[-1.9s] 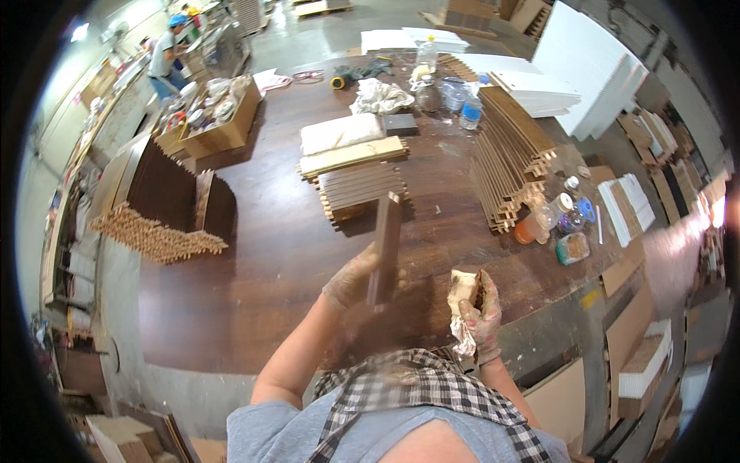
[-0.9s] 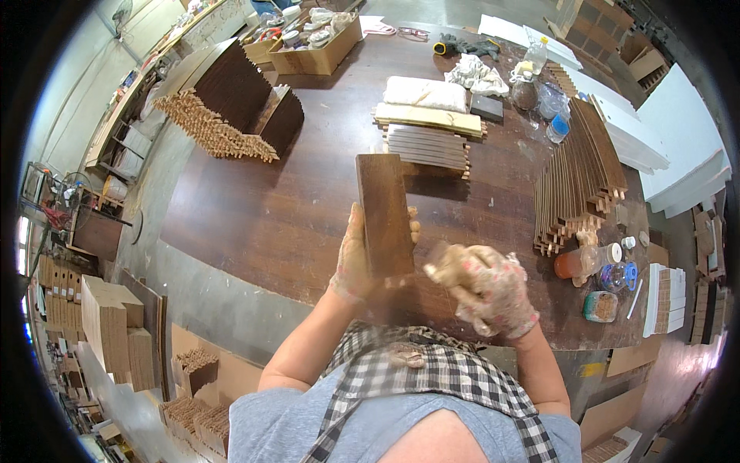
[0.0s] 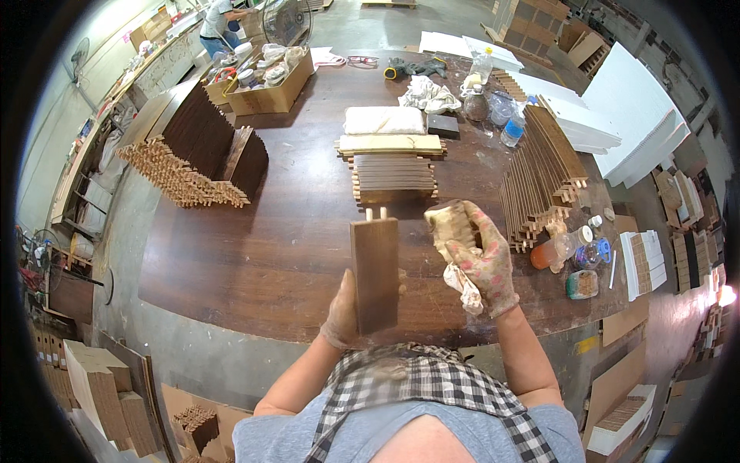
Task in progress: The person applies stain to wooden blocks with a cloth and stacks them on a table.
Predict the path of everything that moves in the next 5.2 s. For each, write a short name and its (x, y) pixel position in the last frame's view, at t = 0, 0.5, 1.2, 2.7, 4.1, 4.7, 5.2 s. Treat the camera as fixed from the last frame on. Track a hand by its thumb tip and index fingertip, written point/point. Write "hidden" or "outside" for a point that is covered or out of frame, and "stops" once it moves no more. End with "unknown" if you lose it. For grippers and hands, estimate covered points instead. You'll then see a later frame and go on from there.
brown wooden block with dowels: (376, 275) (401, 247) (376, 248) (381, 233) (366, 230) (352, 263) (353, 265)
sanding block with sandpaper: (450, 227) (366, 270) (334, 324) (376, 266) (352, 255) (424, 239) (436, 252)
stained white cloth: (464, 288) (427, 262) (391, 285) (405, 325) (376, 303) (447, 290) (456, 297)
left hand: (349, 269)/(388, 267) (389, 290)/(407, 263) (354, 245)/(388, 239) (359, 268)/(390, 254) (351, 253)/(377, 242) (320, 249)/(362, 240) (324, 258)/(354, 245)
right hand: (444, 245)/(460, 205) (375, 299)/(395, 247) (353, 339)/(349, 299) (383, 303)/(387, 263) (356, 286)/(364, 233) (430, 258)/(439, 223) (442, 267)/(451, 237)

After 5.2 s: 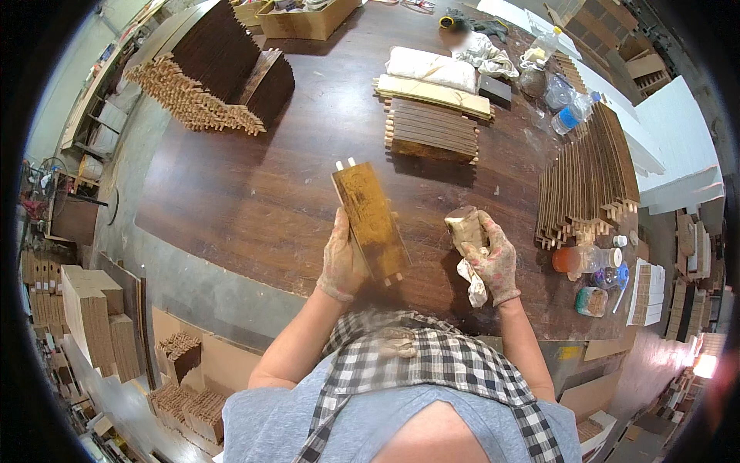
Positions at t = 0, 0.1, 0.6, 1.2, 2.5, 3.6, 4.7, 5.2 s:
brown wooden block with dowels: (371, 222) (367, 221) (375, 227) (381, 236) (390, 225) stops
sanding block with sandpaper: (465, 228) (469, 226) (478, 219) (461, 231) (594, 309) (603, 307) stops
stained white cloth: (472, 281) (476, 278) (486, 268) (472, 284) (566, 343) (521, 351) (330, 279) (342, 306)
white-capped bottle of orange stain: (584, 259) (584, 259) (584, 259) (584, 259) (584, 259) (583, 272) (283, 334) (309, 332)
left hand: (340, 208)/(375, 199) (346, 212)/(371, 200) (363, 223)/(363, 207) (373, 225)/(375, 207) (432, 265)/(442, 257) (565, 281)/(569, 256) (316, 337)/(277, 299) (339, 340)/(302, 305)
right hand: (465, 245)/(483, 215) (470, 243)/(486, 213) (481, 232)/(493, 207) (462, 247)/(478, 219) (584, 318)/(597, 314) (538, 318)/(536, 318) (308, 266)/(300, 241) (326, 281)/(314, 265)

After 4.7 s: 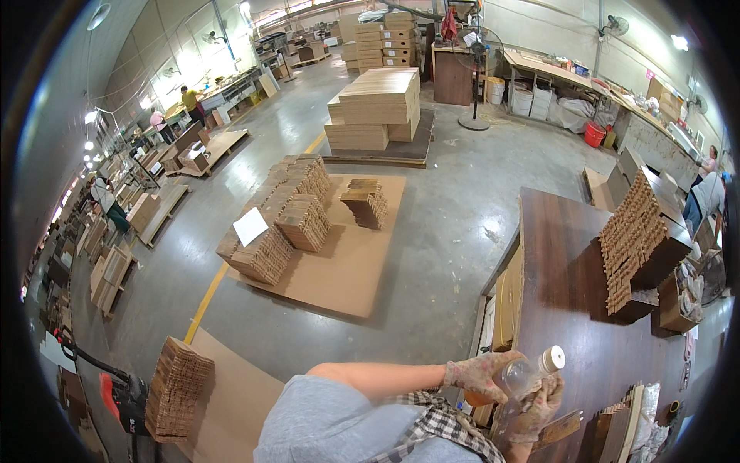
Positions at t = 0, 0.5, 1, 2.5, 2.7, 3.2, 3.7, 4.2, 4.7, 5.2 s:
brown wooden block with dowels: (560, 429) (560, 429) (560, 429) (543, 434) (530, 447) (514, 442) stops
stained white cloth: (531, 399) (536, 419) (530, 438) outside outside (524, 448) (529, 452) outside outside outside
white-capped bottle of orange stain: (516, 377) (519, 398) (517, 417) (582, 365) stops
left hand: (504, 401)/(529, 365) (494, 416)/(522, 384) (496, 403)/(525, 394) (528, 426)/(553, 439) (505, 446)/(546, 439) (486, 441)/(523, 433) (491, 445)/(526, 435) (489, 447)/(525, 435) (485, 435)/(520, 429) (491, 433)/(524, 429)
right hand: (547, 383)/(558, 373) (559, 406)/(564, 394) (535, 444)/(544, 428) outside outside (519, 443)/(522, 444) (526, 449)/(525, 452) outside outside outside

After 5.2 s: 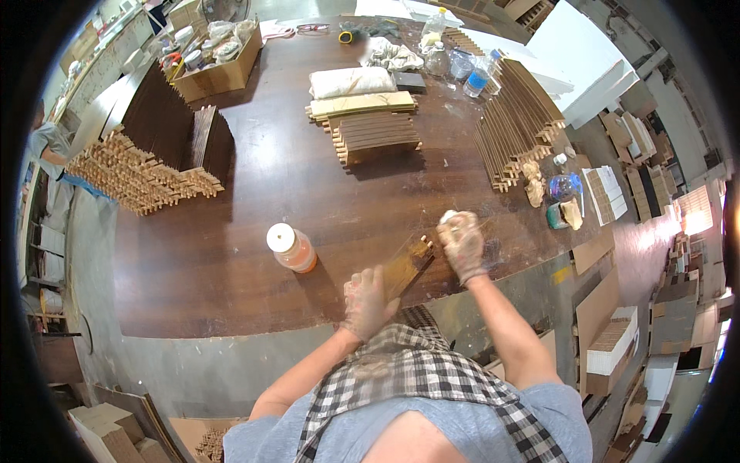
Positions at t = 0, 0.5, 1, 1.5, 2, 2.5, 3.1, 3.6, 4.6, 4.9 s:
brown wooden block with dowels: (400, 272) (403, 272) (390, 255) (396, 253) (402, 252) (416, 228) (429, 233) (424, 233) (400, 225) (421, 210)
sanding block with sandpaper: (571, 213) (571, 213) (571, 213) (571, 213) (571, 213) (569, 214) (551, 199) (449, 182) (463, 188) (395, 243)
stained white cloth: (450, 220) (461, 228) (408, 256) (390, 228) (448, 216) (569, 239) (555, 233) (473, 197) (488, 232) (477, 229)
left hand: (394, 300)/(379, 267) (377, 278)/(390, 249) (402, 279)/(373, 254) (403, 286)/(379, 250) (394, 277)/(382, 234) (423, 234)/(419, 216) (408, 221)/(439, 224) (404, 230)/(429, 231) (378, 214)/(414, 213) (418, 244)/(421, 228)
right hand: (437, 231)/(441, 225) (455, 226)/(462, 222) (411, 266)/(411, 259) (387, 236)/(387, 231) (447, 226)/(449, 215) (568, 224)/(576, 216) (550, 214)/(553, 196) (465, 198)/(457, 167) (474, 214)/(470, 178) (410, 247)/(417, 207)

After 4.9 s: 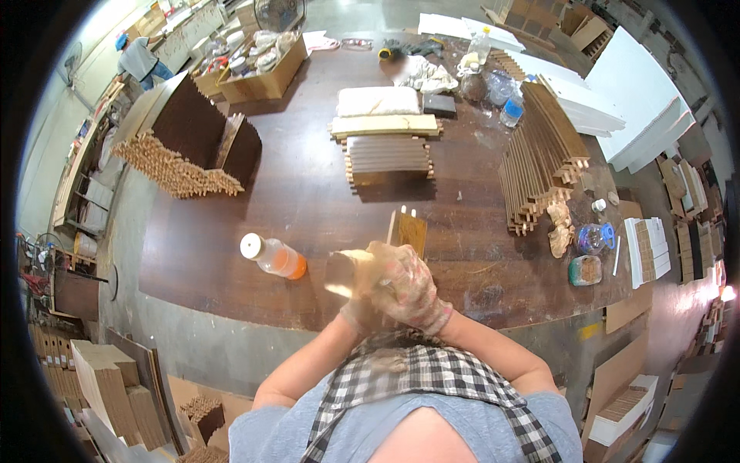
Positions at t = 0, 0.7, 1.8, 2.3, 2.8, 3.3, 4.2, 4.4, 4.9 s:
brown wooden block with dowels: (407, 243) (377, 247) (244, 249) (228, 133) (229, 137) (226, 131) (219, 141) (219, 141) hidden
sanding block with sandpaper: (351, 273) (434, 230) (422, 232) (445, 232) (421, 231) (431, 236) (431, 270) (439, 277) (541, 315)
stained white cloth: (449, 276) (424, 264) (420, 273) (434, 274) (416, 275) (422, 279) (426, 302) (430, 310) (510, 333)
white-capped bottle of orange stain: (275, 257) (275, 257) (275, 257) (275, 257) (275, 257) (275, 257) (301, 253) (348, 255) (497, 275)
left hand: (394, 278)/(407, 261) (362, 240)/(388, 237) (259, 266)/(234, 246) (239, 153)/(223, 138) (235, 153)/(228, 139) (237, 158)/(229, 138) (326, 266)/(317, 244) (366, 277)/(357, 247) (478, 253)/(481, 258)
right hand: (373, 280)/(378, 242) (416, 262)/(435, 218) (416, 252)/(430, 222) (434, 252)/(454, 226) (414, 252)/(431, 227) (422, 256)/(437, 234) (427, 282)/(438, 259) (432, 292)/(443, 269) (529, 320)/(537, 309)

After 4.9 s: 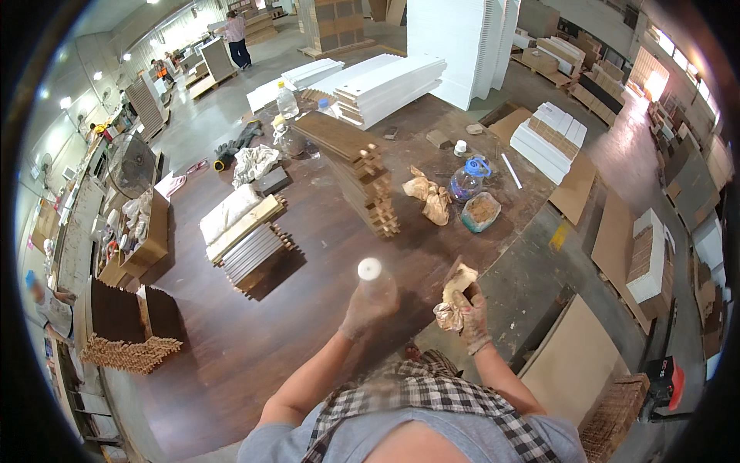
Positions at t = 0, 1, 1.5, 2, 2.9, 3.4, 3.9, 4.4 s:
sanding block with sandpaper: (460, 282) (412, 190) (394, 200) (385, 198) (393, 269) (390, 289) (382, 292) (320, 283)
stained white cloth: (447, 316) (403, 220) (388, 230) (373, 228) (395, 308) (392, 326) (402, 327) (354, 319)
white-capped bottle of orange stain: (375, 289) (319, 209) stops
tall stack of long wooden slats: (353, 170) (353, 170) (334, 167) (329, 165) (341, 165) stops
brown wooden block with dowels: hidden hidden hidden hidden (267, 261) (283, 277) (292, 303) (284, 326)
left hand: (367, 277)/(374, 279) (330, 251)/(311, 248) (365, 246)/(356, 239) (352, 239)/(346, 232) (271, 270)/(256, 249) (293, 294)/(280, 272) (301, 315)/(294, 309) (258, 335)/(275, 313)
right hand: (454, 294)/(457, 279) (407, 197)/(407, 190) (391, 210)/(392, 204) (379, 206)/(381, 199) (389, 289)/(391, 268) (386, 305)/(388, 287) (385, 309)/(383, 286) (330, 302)/(322, 264)

